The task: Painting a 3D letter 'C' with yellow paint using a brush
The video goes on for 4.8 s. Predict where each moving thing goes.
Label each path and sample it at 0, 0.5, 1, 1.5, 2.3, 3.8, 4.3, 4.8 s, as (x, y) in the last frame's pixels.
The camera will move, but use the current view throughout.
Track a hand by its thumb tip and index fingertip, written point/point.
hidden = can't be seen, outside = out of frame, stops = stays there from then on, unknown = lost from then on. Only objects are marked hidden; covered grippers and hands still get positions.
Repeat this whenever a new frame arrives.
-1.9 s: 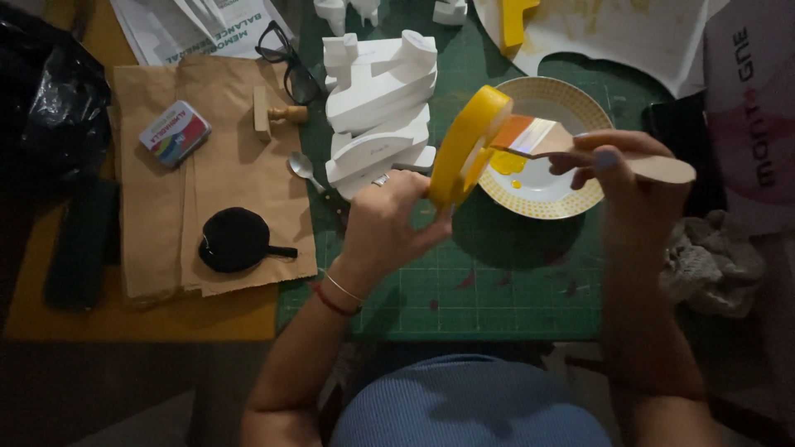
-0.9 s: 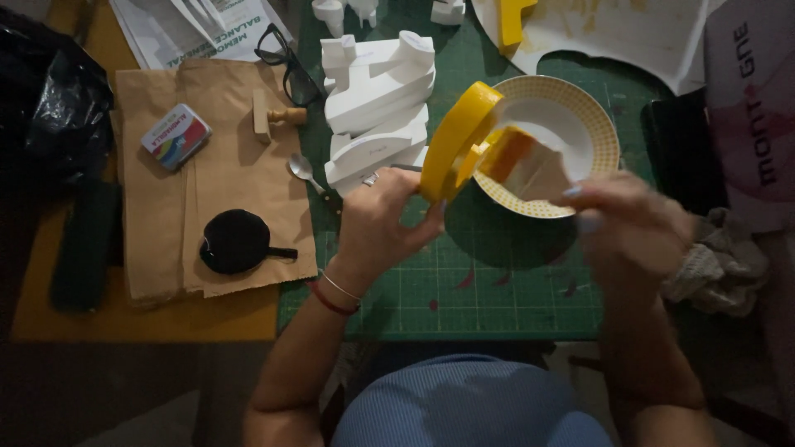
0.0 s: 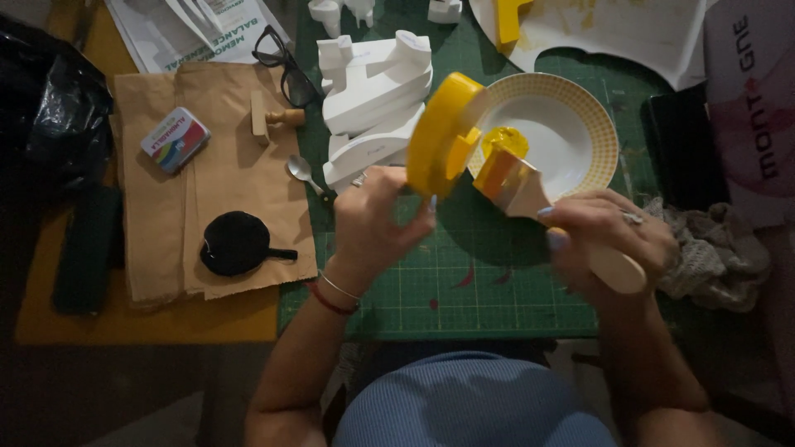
yellow 3D letter C: (440, 134) (388, 122) (390, 122) (414, 138) (411, 131) (466, 205) (461, 190) (456, 183)
wooden-handled flat paintbrush: (556, 221) (536, 204) (518, 229) (531, 205) (506, 213) (574, 81) (642, 81) (547, 206)
left hand: (435, 203)/(416, 186) (403, 176)/(400, 167) (403, 169)/(405, 163) (414, 175)/(424, 167) (411, 171)/(419, 164) (453, 212)/(454, 222) (446, 196)/(448, 210) (442, 192)/(455, 199)
right hand: (545, 237)/(546, 220) (534, 228)/(542, 197) (513, 249)/(511, 224) (532, 232)/(528, 196) (499, 227)/(491, 209) (585, 41)/(576, 57) (680, 51)/(665, 58) (534, 222)/(548, 209)

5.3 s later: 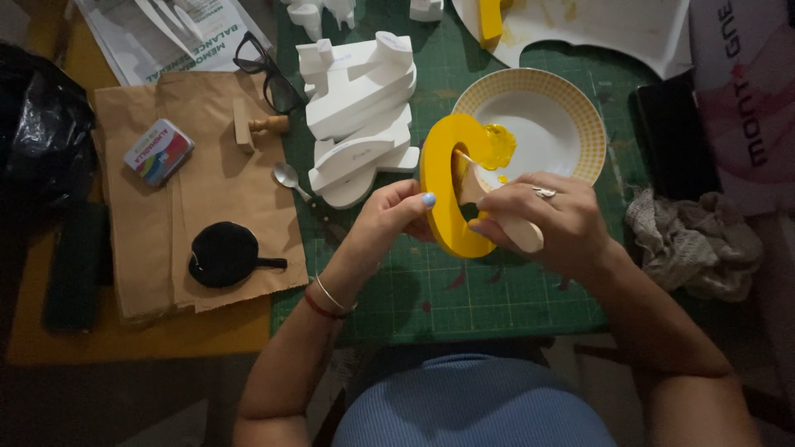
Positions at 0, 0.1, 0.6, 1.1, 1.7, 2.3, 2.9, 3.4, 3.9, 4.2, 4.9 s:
yellow 3D letter C: (440, 184) (440, 183) (440, 182) (443, 183) (445, 184) (443, 184) (449, 202) (450, 206) (462, 211) (472, 220) (460, 233)
wooden-handled flat paintbrush: (497, 205) (499, 206) (501, 213) (495, 211) (493, 213) (569, 174) (585, 136) (606, 131) (626, 147) (597, 151) (604, 132)
left hand: (429, 196)/(439, 204) (428, 196)/(440, 205) (436, 202)/(438, 207) (440, 205)/(437, 212) (441, 207)/(435, 211) (439, 208)/(428, 215) (438, 215)/(437, 225) (436, 215)/(439, 225) (453, 233)/(443, 236) (454, 247)/(441, 245) (448, 238)/(446, 246)
right hand: (480, 221)/(483, 204) (482, 224)/(485, 205) (487, 223)/(494, 218) (476, 222)/(486, 216) (479, 218)/(482, 220) (571, 169)/(569, 173) (612, 106)/(592, 117) (642, 93)/(619, 114) (664, 104)/(647, 122) (614, 120)/(597, 138) (638, 93)/(609, 118)

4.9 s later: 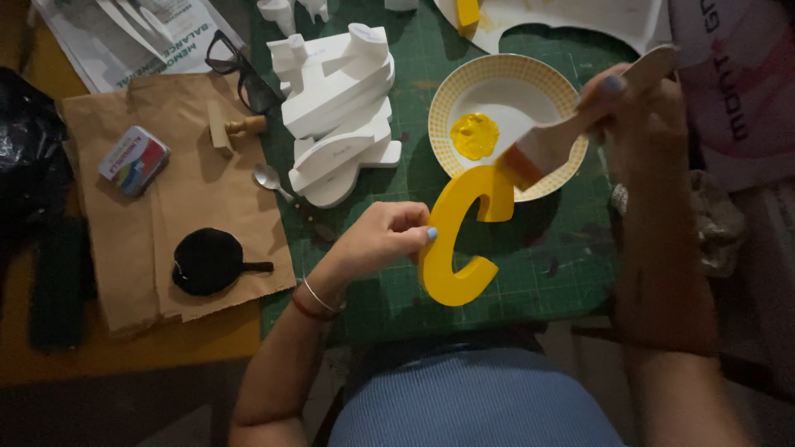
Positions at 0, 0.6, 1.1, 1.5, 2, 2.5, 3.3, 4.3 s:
yellow 3D letter C: (445, 230) (447, 239) (436, 217) (424, 197) (427, 198) (420, 191) (404, 160) (418, 176)
wooden-handled flat paintbrush: (584, 119) (596, 121) (616, 107) (607, 142) (577, 170) (584, 162) (497, 161) (543, 131)
left hand: (433, 236)/(432, 244) (434, 241)/(434, 249) (423, 220)/(425, 232) (408, 198)/(423, 218) (412, 199)/(418, 219) (403, 195)/(423, 210) (393, 189)/(414, 182) (403, 194)/(417, 198)
right hand: (614, 79)/(588, 105) (634, 73)/(605, 104) (667, 56)/(640, 82) (653, 83)/(625, 117) (600, 176)/(571, 169) (622, 160)/(600, 175) (490, 161)/(505, 149) (561, 106)/(544, 107)

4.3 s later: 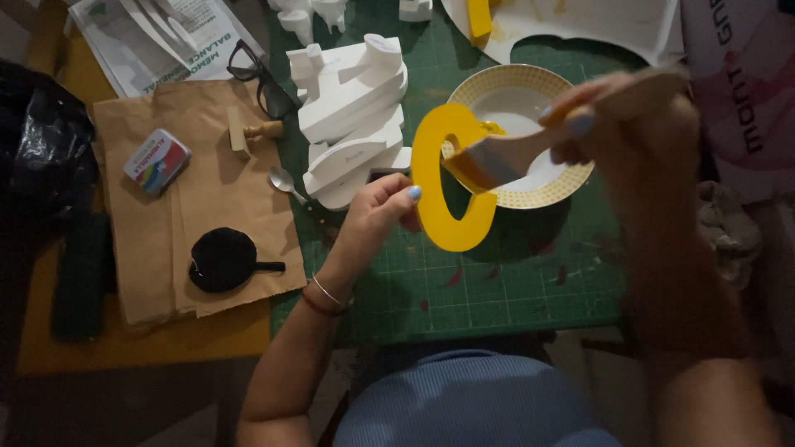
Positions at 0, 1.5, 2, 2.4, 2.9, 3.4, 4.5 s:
yellow 3D letter C: (430, 176) outside outside outside stops
wooden-handled flat paintbrush: (553, 134) hidden outside outside outside outside outside
left hand: (414, 194)/(427, 200) (484, 33)/(482, 56) outside outside outside (558, 17)/(518, 14) (526, 21)/(532, 13)
right hand: (572, 111)/(555, 111) outside outside outside outside outside outside

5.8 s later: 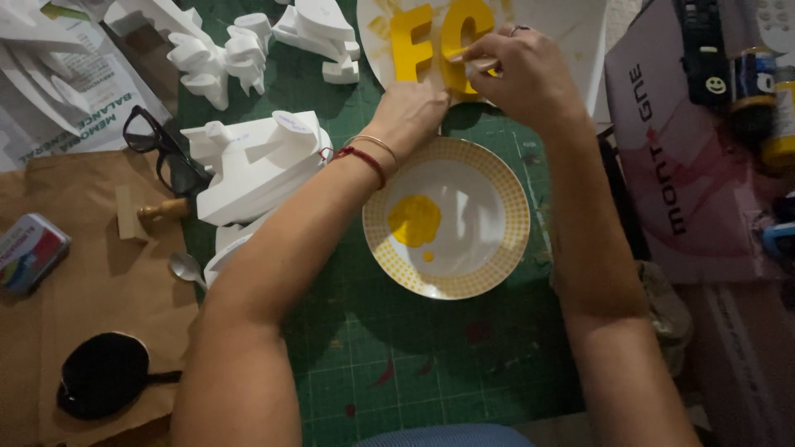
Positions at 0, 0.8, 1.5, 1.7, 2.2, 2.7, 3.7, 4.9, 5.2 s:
wooden-handled flat paintbrush: (477, 62) (476, 164) (539, 75) (549, 29) (539, 71) (517, 88) (525, 61) (485, 69) (464, 42)
left hand: (435, 101)/(438, 104) (414, 110)/(403, 91) (404, 106)/(405, 101) (419, 115)/(421, 116) (441, 110)/(447, 107) (449, 106)/(451, 102) (448, 105)/(449, 103) (428, 237)/(429, 239) (387, 344)/(406, 310)
right hand: (470, 70)/(465, 55) (476, 154)/(464, 153) (582, 44)/(590, 41) (590, 34)/(605, 0) (531, 74)/(513, 60) (520, 93)/(500, 83) (527, 68)/(513, 52) (488, 73)/(469, 60) (463, 47)/(450, 33)

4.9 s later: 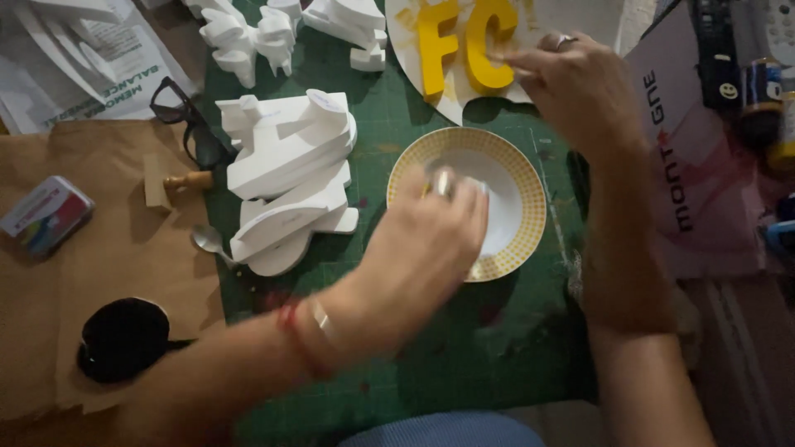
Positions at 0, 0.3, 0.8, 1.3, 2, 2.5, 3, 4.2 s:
wooden-handled flat paintbrush: (517, 62) (495, 36) (494, 96) (515, 6) (512, 6) (511, 31) (496, 28) (530, 7)
left hand: (462, 215)/(462, 218) (420, 315)/(439, 284) (335, 342)/(366, 305) (320, 350)/(349, 315) (327, 352)/(356, 311) (329, 349)/(356, 311) (332, 349)/(352, 313) (339, 347)/(357, 310)
right hand: (520, 66)/(502, 53) (493, 42)/(482, 27) (500, 107)/(485, 96) (511, 10)/outside (512, 17)/outside (517, 37)/(509, 20) (501, 33)/(485, 19) outside/(570, 3)

